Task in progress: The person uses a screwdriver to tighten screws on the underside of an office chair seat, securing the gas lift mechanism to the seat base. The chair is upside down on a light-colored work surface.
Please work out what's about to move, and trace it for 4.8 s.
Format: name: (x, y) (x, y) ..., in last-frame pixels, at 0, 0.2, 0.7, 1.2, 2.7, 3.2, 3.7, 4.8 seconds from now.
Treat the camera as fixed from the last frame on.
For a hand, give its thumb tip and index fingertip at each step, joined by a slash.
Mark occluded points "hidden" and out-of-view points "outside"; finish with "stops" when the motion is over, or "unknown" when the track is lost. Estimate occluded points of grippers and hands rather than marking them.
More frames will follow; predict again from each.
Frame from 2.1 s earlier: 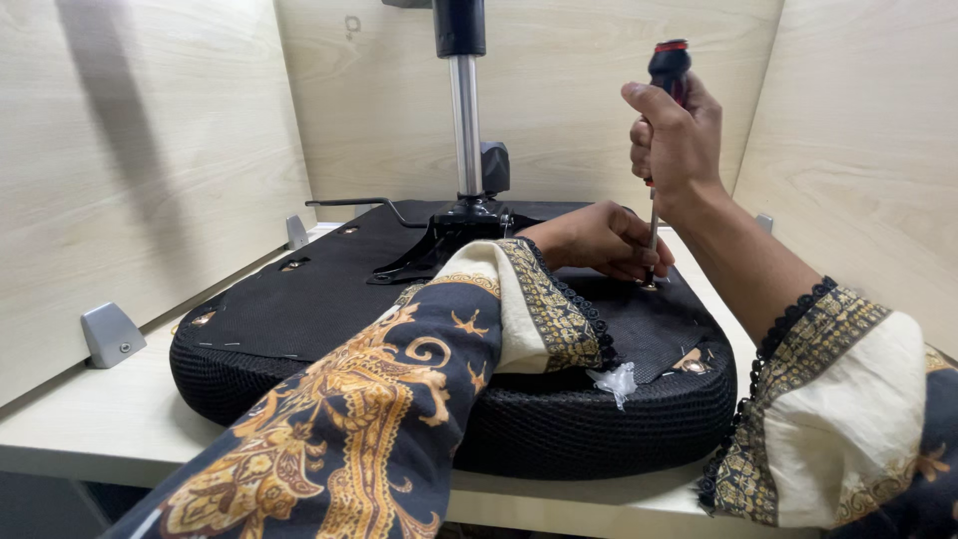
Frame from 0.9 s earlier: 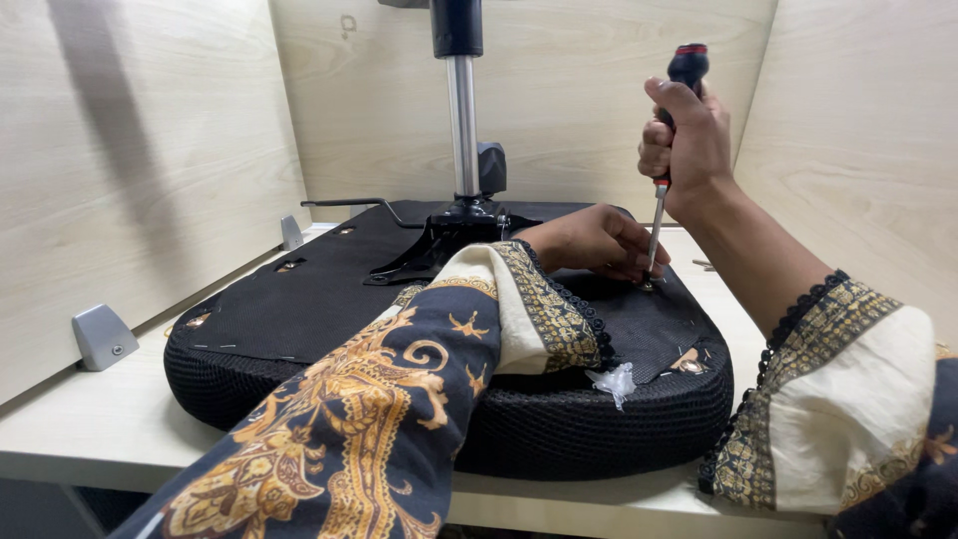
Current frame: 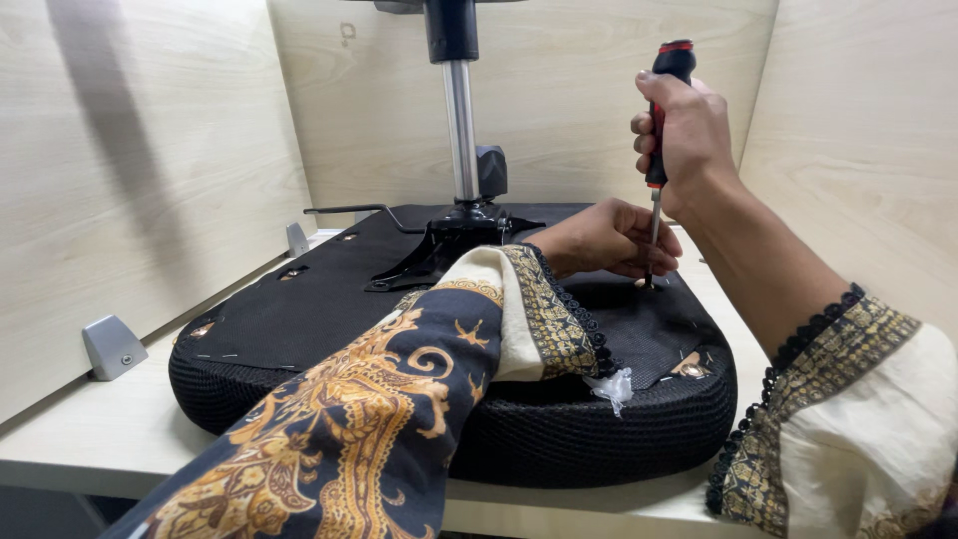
red and black screwdriver: (662, 153) (659, 155) (618, 173) (608, 166) (643, 157) (649, 156) (668, 155) (634, 160)
left hand: (657, 259)/(673, 255) (659, 260)/(670, 256) (660, 273)/(679, 269) (648, 273)/(655, 267) (644, 274)/(662, 272) (648, 272)/(666, 271) (651, 271)/(669, 271) (654, 277)/(672, 270)
right hand: (644, 80)/(651, 95) (649, 78)/(651, 98) (594, 108)/(590, 137) (580, 110)/(573, 132) (640, 91)/(623, 129) (639, 92)/(632, 118) (700, 80)/(657, 115) (603, 118)/(635, 157)

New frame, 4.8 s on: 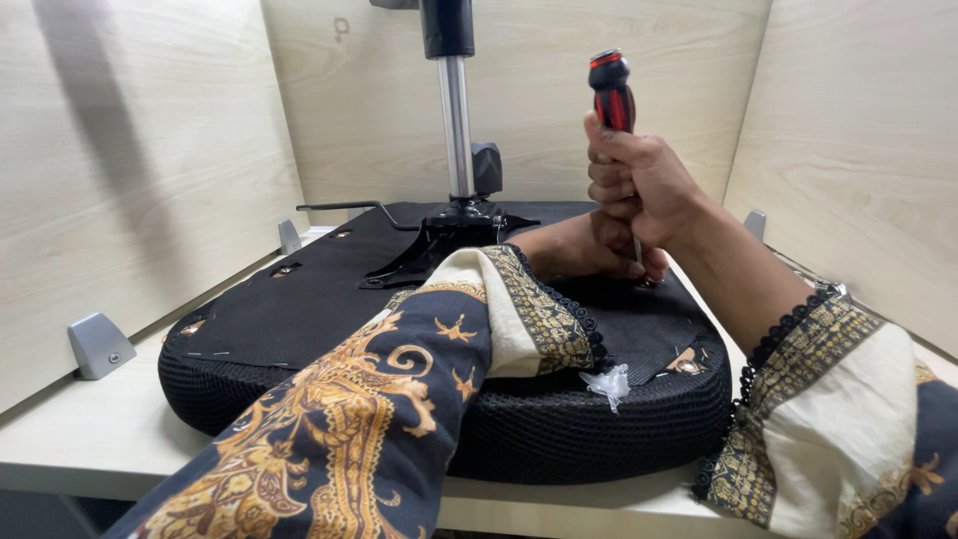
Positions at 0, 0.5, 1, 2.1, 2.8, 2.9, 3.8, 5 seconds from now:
red and black screwdriver: (624, 159) (673, 153) (668, 154) (662, 153) (646, 156) stops
left hand: (645, 276)/(662, 268) (660, 276)/(662, 272) (655, 277)/(655, 270) (643, 288)/(642, 282) stops
right hand: (594, 117)/(625, 156) (684, 104)/(673, 138) (702, 98)/(654, 142) (700, 114)/(647, 153) (657, 121)/(631, 153) (662, 118)/(630, 154) (666, 114)/(636, 149) (661, 119)/(650, 149)

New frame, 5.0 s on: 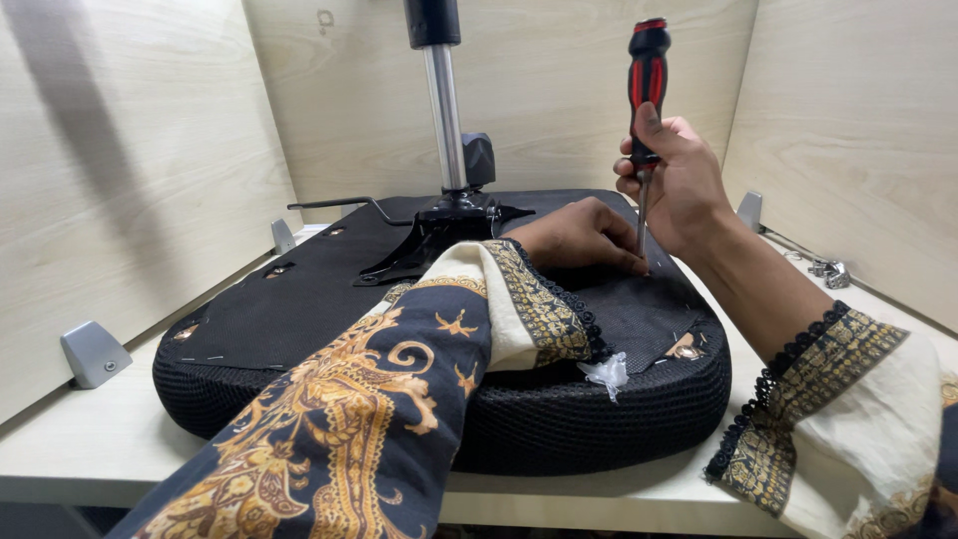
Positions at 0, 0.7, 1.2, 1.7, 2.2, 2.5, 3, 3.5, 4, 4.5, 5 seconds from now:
red and black screwdriver: (645, 135) (667, 136) (633, 137) (664, 134) (654, 132) (683, 135) (672, 139) (650, 135) (653, 135) (667, 141) (656, 133)
left hand: (640, 271)/(635, 264) (642, 272)/(641, 263) (636, 271)/(629, 266) (638, 270)/(628, 263) (620, 265)/(632, 258) stops
right hand: (655, 99)/(645, 130) (693, 95)/(657, 137) (659, 108)/(619, 146) (687, 92)/(646, 130) (669, 100)/(643, 132) (720, 103)/(677, 136) (694, 96)/(659, 134) (693, 92)/(632, 135) (661, 99)/(640, 138) (705, 96)/(652, 141) (678, 100)/(642, 125)

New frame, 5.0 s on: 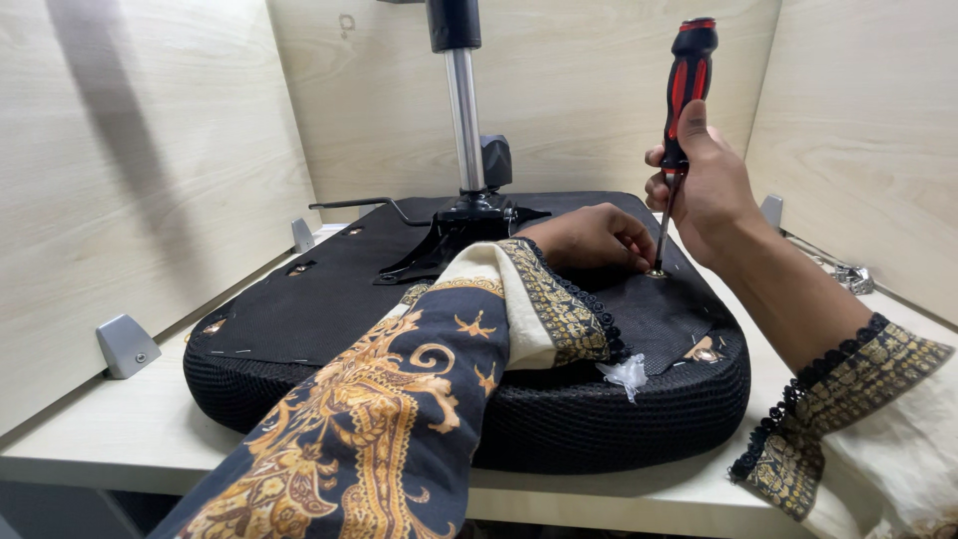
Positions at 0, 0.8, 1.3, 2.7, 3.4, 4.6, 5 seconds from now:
red and black screwdriver: (680, 135) (674, 134) (675, 139) (686, 136) (682, 137) (668, 137) (642, 140)
left hand: (641, 268)/(649, 267) (643, 268)/(651, 267) (644, 268)/(651, 264) (642, 269)/(648, 268) (639, 268)/(647, 267) (633, 193)/(659, 165) (661, 47)/(641, 31)
right hand: (703, 101)/(665, 127) (694, 103)/(659, 142) (717, 94)/(661, 145) (703, 93)/(671, 139) (709, 99)/(668, 149) (702, 105)/(651, 146) (666, 109)/(628, 159)

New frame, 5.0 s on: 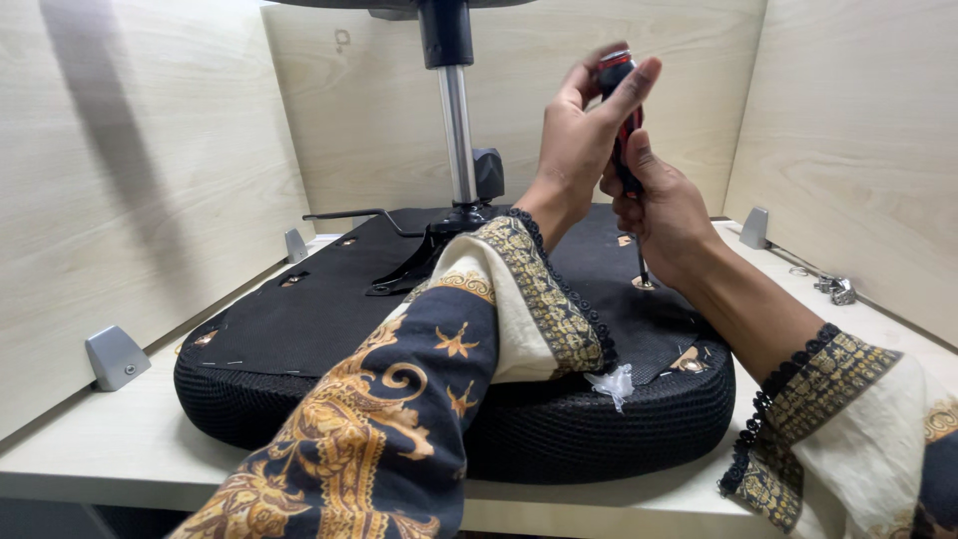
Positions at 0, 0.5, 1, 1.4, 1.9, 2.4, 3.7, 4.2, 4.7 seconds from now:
red and black screwdriver: (629, 159) (613, 165) (609, 166) (621, 165) (646, 158) (693, 160) (744, 198) (733, 209) (714, 218)
left hand: (645, 71)/(627, 56) (613, 35)/(623, 54) (603, 47)/(606, 60) (611, 7)/(615, 81) (683, 105)/(669, 123) (627, 299)/(633, 275) (676, 430)/(626, 302) (674, 418)/(631, 312) (671, 428)/(646, 326)
right hand: (651, 130)/(615, 177) (634, 136)/(597, 183) (626, 135)/(598, 190) (640, 138)/(619, 189) (658, 139)/(632, 170) (699, 139)/(675, 177) (768, 171)/(712, 211) (756, 180)/(705, 217) (741, 182)/(692, 222)

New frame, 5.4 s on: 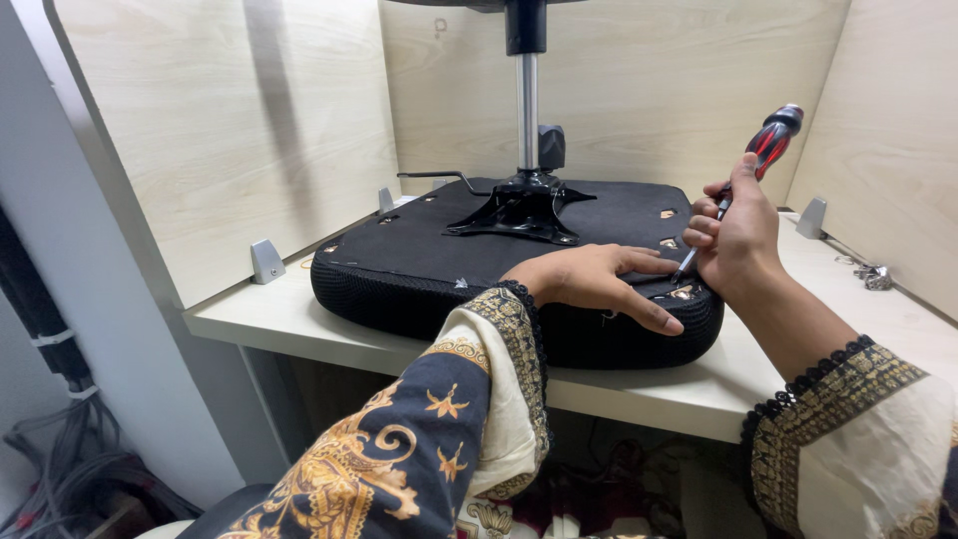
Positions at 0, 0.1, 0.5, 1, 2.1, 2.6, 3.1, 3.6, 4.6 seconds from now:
red and black screwdriver: (739, 186) (738, 186) (729, 187) (726, 190) (734, 155) (735, 152) (733, 150) (708, 149) (692, 149)
left hand: (672, 331)/(672, 272) (671, 322)/(675, 276) (657, 296)/(678, 268) (654, 291)/(675, 274) (658, 294)/(677, 279) (657, 295)/(675, 280) (654, 295)/(674, 280) (702, 103)/(723, 121) (728, 106)/(715, 120)
right hand: (758, 156)/(718, 189) (757, 154)/(717, 189) (747, 156)/(708, 191) (744, 159)/(710, 194) (750, 130)/(708, 171) (754, 123)/(709, 165) (757, 130)/(710, 171) (737, 123)/(697, 179) (687, 203)/(660, 215)

